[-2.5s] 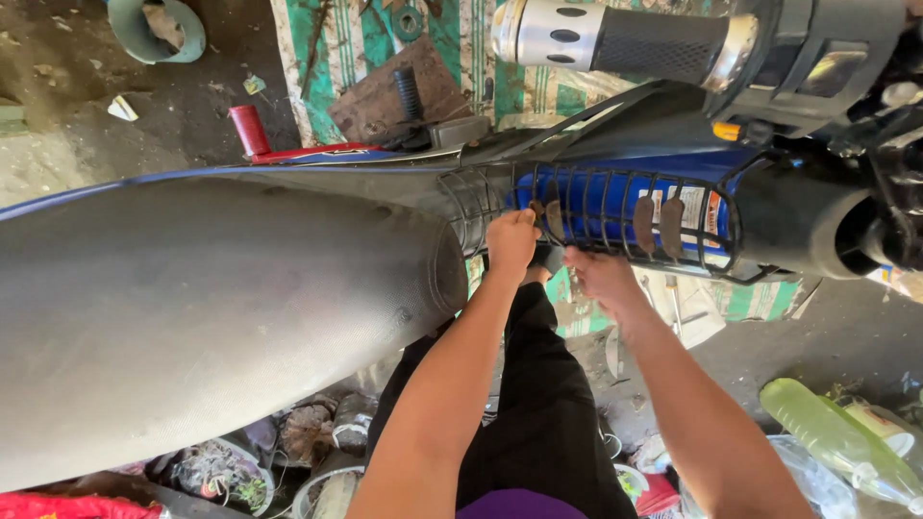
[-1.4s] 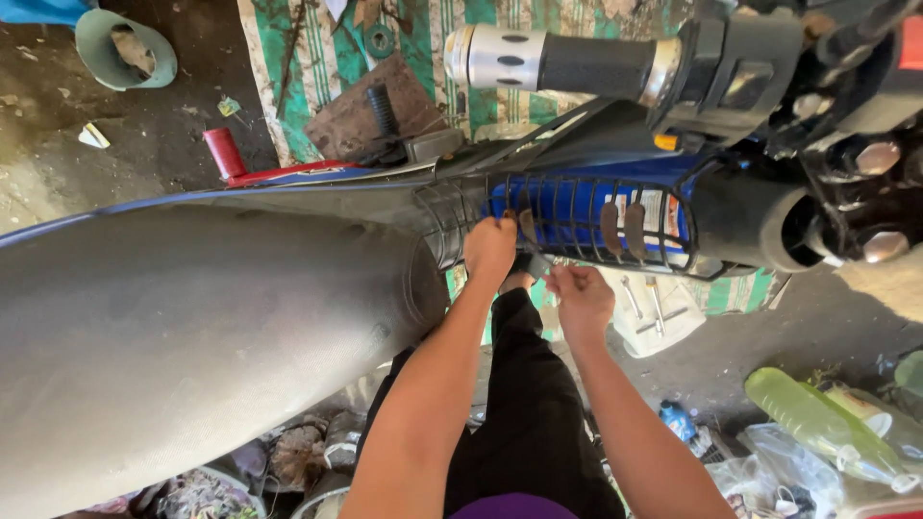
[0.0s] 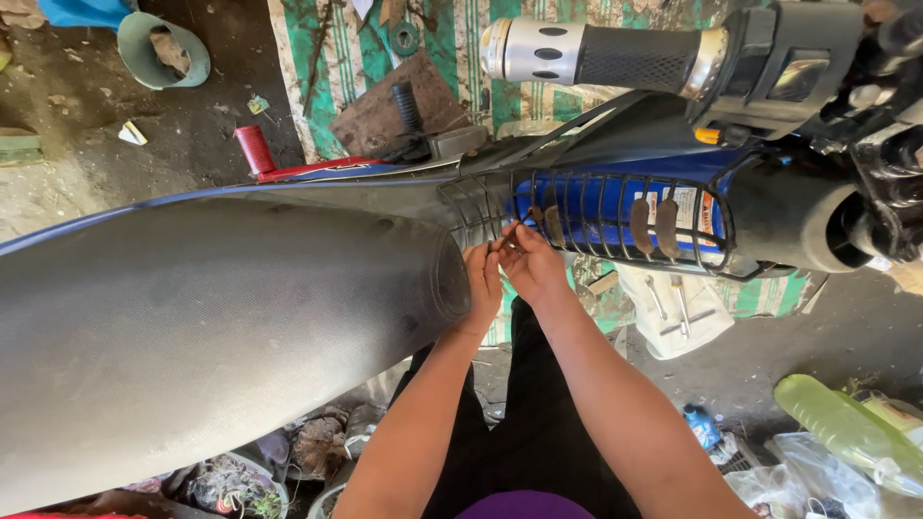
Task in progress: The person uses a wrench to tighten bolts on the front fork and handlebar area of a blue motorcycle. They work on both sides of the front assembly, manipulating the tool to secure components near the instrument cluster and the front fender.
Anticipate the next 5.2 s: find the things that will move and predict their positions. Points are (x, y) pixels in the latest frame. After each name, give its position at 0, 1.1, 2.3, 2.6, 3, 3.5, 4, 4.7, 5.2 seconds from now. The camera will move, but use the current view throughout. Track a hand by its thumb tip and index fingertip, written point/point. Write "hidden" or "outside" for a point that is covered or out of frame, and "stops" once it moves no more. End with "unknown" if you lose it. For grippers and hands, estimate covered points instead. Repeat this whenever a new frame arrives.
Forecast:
left hand: (490, 253)/(498, 252) (488, 236)/(483, 250) (497, 245)/(492, 265) (488, 237)/(500, 261) (492, 233)/(491, 258) (482, 228)/(488, 248) (500, 240)/(507, 238) (488, 253)/(497, 269) (494, 252)/(493, 224)

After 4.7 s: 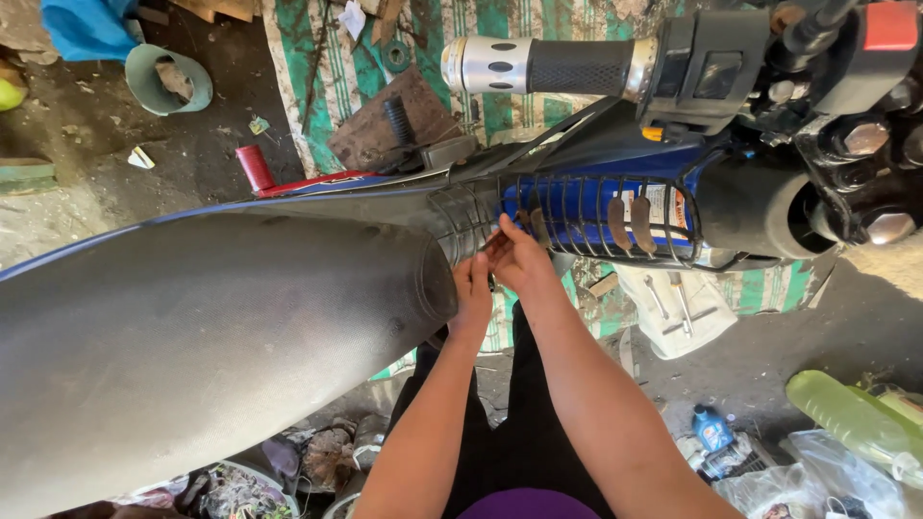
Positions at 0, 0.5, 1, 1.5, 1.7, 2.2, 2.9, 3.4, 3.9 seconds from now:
L-shaped metal wrench: (489, 247) (490, 241) (489, 242) (484, 248) (486, 247) (491, 246) (496, 240) (496, 236) (505, 231)
left hand: (478, 254)/(489, 269) (485, 253)/(482, 225) (478, 248)/(480, 227) (503, 244)/(491, 237) (490, 247)/(477, 249) (498, 250)/(490, 233) (486, 229)/(494, 214) (512, 224)/(509, 214) (520, 231)/(509, 211)

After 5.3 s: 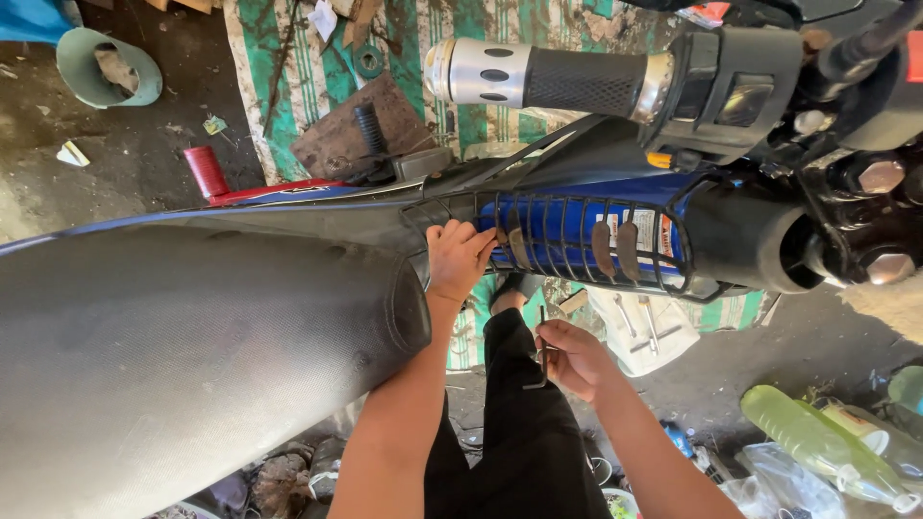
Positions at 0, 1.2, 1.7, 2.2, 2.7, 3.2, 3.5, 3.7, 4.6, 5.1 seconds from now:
L-shaped metal wrench: (544, 350) (479, 310) (478, 313) (482, 311) (485, 315) (520, 327) (613, 396) outside outside outside
left hand: (498, 237)/(493, 230) (497, 244)/(494, 235) (502, 244)/(499, 231) (497, 242)/(495, 232) (500, 242)/(497, 233) (474, 272)/(473, 264) (524, 388)/(523, 374) (619, 513)/(622, 493) outside outside
right hand: (542, 330)/(539, 331) (488, 284)/(478, 285) (485, 283)/(474, 284) (489, 284)/(480, 285) (492, 283)/(483, 286) (513, 303)/(505, 306) (585, 405)/(581, 382) outside outside outside

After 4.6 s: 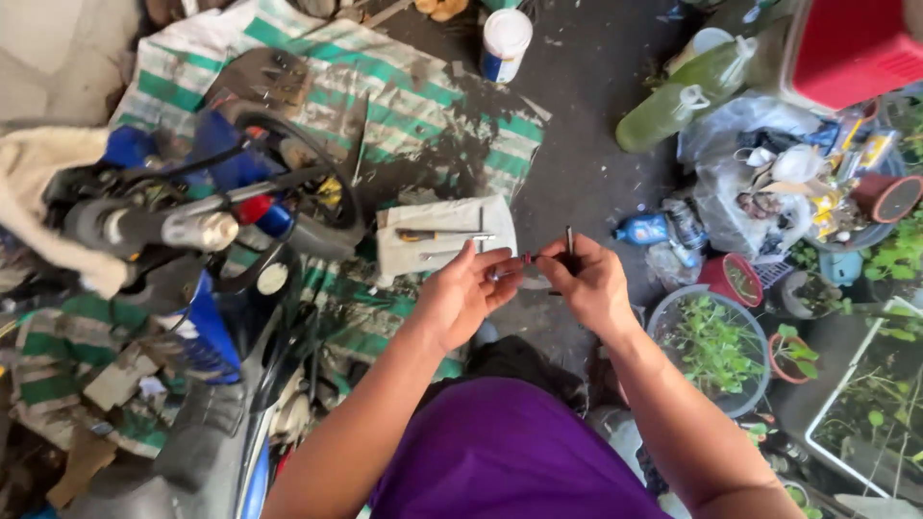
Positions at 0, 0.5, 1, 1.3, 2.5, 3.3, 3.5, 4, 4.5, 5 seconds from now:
L-shaped metal wrench: (570, 254) (584, 211) (559, 117) outside hidden outside outside outside outside outside
left hand: (468, 240)/(507, 252) (553, 212)/(564, 213) (538, 123)/(553, 121) (539, 5)/(545, 16) outside outside outside outside/(54, 12) outside outside
right hand: (537, 261)/(540, 260) (564, 214)/(566, 207) (550, 121)/(551, 113) outside (518, 7)/(515, 7) outside outside outside outside outside

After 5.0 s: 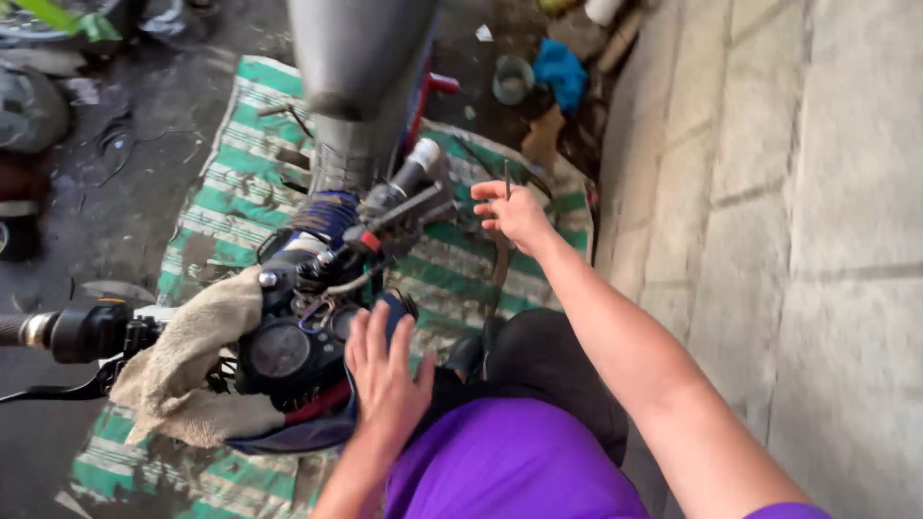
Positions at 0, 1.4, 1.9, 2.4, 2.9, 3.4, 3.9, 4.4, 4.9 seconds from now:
L-shaped metal wrench: (508, 187) hidden hidden (392, 262) (368, 246) (366, 247) (367, 246) (365, 240) (371, 239)
motorcycle handlebar with gauges: (288, 270) (312, 270) (292, 284) stops
left hand: (436, 352)/(414, 317) (475, 280)/(433, 325) (424, 370)/(368, 384) (383, 283)/(379, 277) (354, 272)/(355, 274) (347, 271)/(345, 272) stops
right hand: (488, 200)/(471, 190) (534, 267)/(521, 304) (466, 254)/(470, 239) (398, 232)/(390, 255) (357, 228)/(358, 234) (366, 227)/(368, 236) (368, 225)/(370, 234) stops

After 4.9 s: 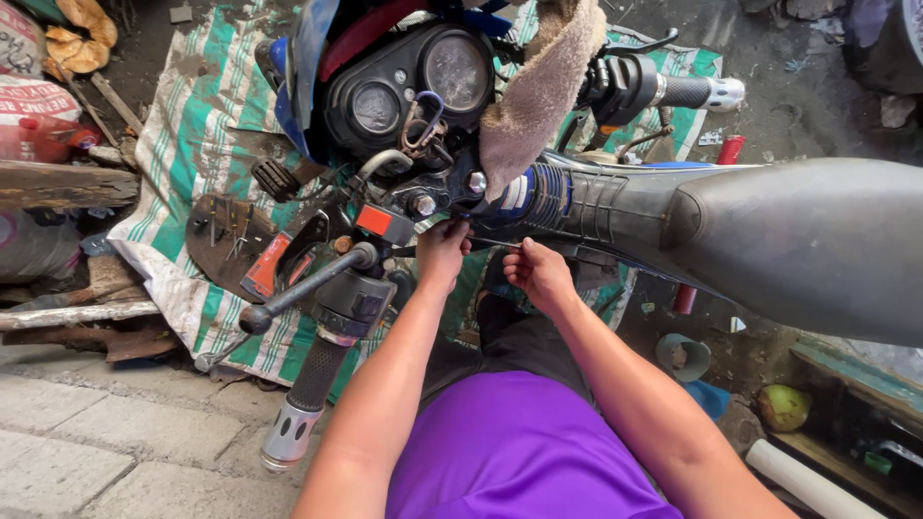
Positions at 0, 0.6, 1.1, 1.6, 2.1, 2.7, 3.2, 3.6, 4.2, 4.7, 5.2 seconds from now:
L-shaped metal wrench: (499, 242) (488, 251) (475, 290) (465, 272) (456, 255) (452, 254) (448, 263) stops
left hand: (466, 221)/(468, 222) (458, 224)/(464, 220) (445, 225)/(445, 224) (442, 269)/(442, 268) (454, 270)/(460, 268) (452, 270)/(456, 272) (457, 270)/(461, 277) (435, 272)/(440, 268) (450, 280)/(439, 276) (428, 271)/(434, 267) (439, 278)/(445, 287)
right hand: (523, 237)/(510, 245) (499, 251)/(493, 250) (480, 280)/(473, 273) (489, 300)/(485, 292) (451, 242)/(452, 231) (447, 240)/(447, 233) (444, 237)/(450, 235) (443, 240)/(445, 237) (441, 247)/(453, 245) (442, 248)/(443, 241) (441, 252)/(439, 243)

